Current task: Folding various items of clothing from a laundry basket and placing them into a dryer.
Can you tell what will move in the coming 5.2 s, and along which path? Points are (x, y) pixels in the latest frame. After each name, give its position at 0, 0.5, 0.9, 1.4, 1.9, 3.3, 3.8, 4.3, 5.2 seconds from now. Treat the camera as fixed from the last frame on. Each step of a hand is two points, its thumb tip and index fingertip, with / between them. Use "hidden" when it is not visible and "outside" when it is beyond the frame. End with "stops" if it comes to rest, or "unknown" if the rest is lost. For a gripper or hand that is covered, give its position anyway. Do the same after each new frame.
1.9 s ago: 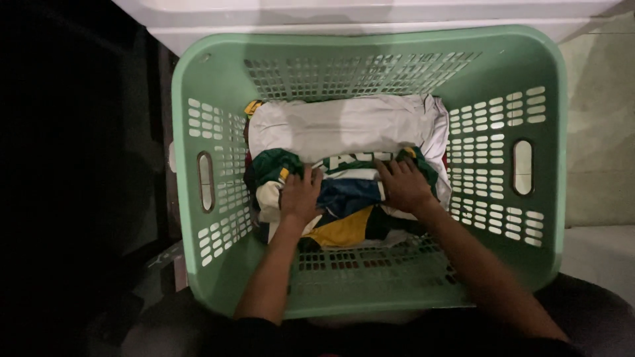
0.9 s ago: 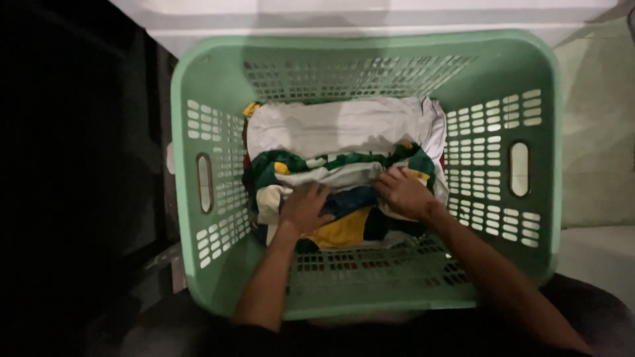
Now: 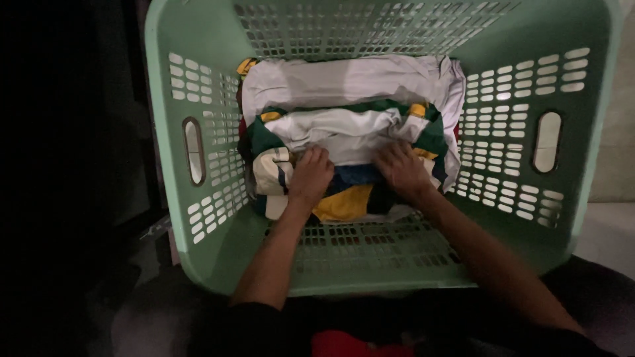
blue and cream striped shirt: (342, 178) (353, 165) (358, 161) (365, 137) (382, 111) (388, 89) (415, 63) (439, 35) (440, 50)
green and yellow jersey: (345, 159) (364, 192) stops
left hand: (318, 179)/(324, 166) (333, 160)/(332, 139) (341, 172)/(335, 135) (336, 146)/(330, 128) (339, 110)/(318, 90) (408, 45)/(395, 18) (430, 94)/(405, 32) (386, 81)/(386, 30) (442, 74)/(441, 43)
right hand: (382, 166)/(375, 155) (384, 172)/(386, 140) (389, 167)/(386, 148) (409, 138)/(400, 108) (438, 100)/(434, 78) (368, 111)/outside (423, 32)/outside (455, 8)/outside (436, 71)/outside

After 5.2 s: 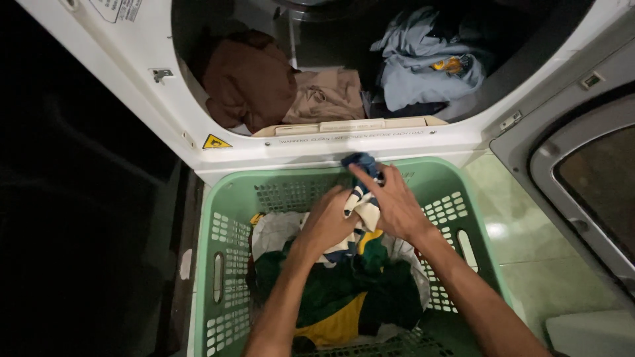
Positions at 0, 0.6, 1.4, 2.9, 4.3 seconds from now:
blue and cream striped shirt: (359, 203) (374, 187) (384, 174) (438, 77) (479, 33)
left hand: (358, 213)/(357, 200) (361, 221)/(348, 178) (386, 210)/(373, 152) (471, 76)/(441, 62) (489, 59)/outside
right hand: (364, 213)/(356, 166) (392, 184)/(388, 163) (376, 182)/(395, 127) (472, 92)/(470, 53) (489, 13)/(511, 4)

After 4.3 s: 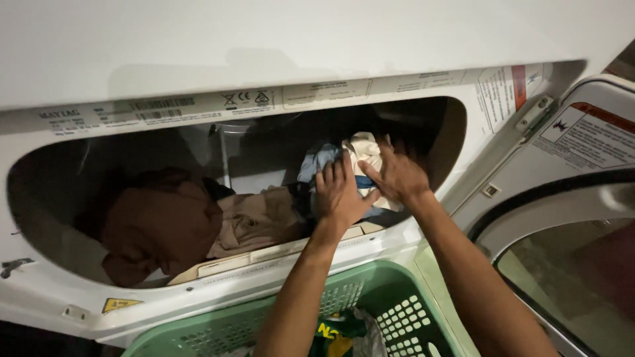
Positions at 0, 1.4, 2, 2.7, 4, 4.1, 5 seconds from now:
blue and cream striped shirt: (369, 171) (367, 204) (367, 204) (367, 204) hidden hidden hidden
green and yellow jersey: (339, 335) (339, 335) outside outside outside outside outside
left hand: (378, 194)/(346, 153) (319, 310)/(306, 270) outside outside outside outside outside
right hand: (361, 164)/(379, 152) (322, 294)/(330, 242) outside outside outside outside outside

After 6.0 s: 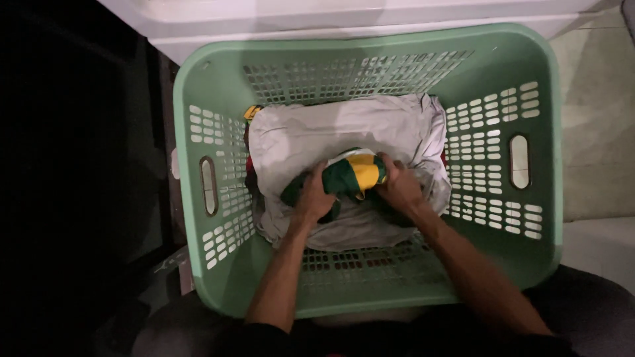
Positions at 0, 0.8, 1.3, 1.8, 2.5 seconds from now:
green and yellow jersey: (349, 178) (343, 180) (336, 187) (334, 187) (338, 195)
left hand: (332, 192)/(322, 161) (328, 187)/(340, 163) (348, 196)/(336, 174) (331, 214)/(337, 184) (337, 221)/(338, 179)
right hand: (380, 183)/(379, 154) (360, 197)/(364, 166) (362, 211)/(354, 172) (343, 214)/(351, 184) (350, 215)/(354, 171)

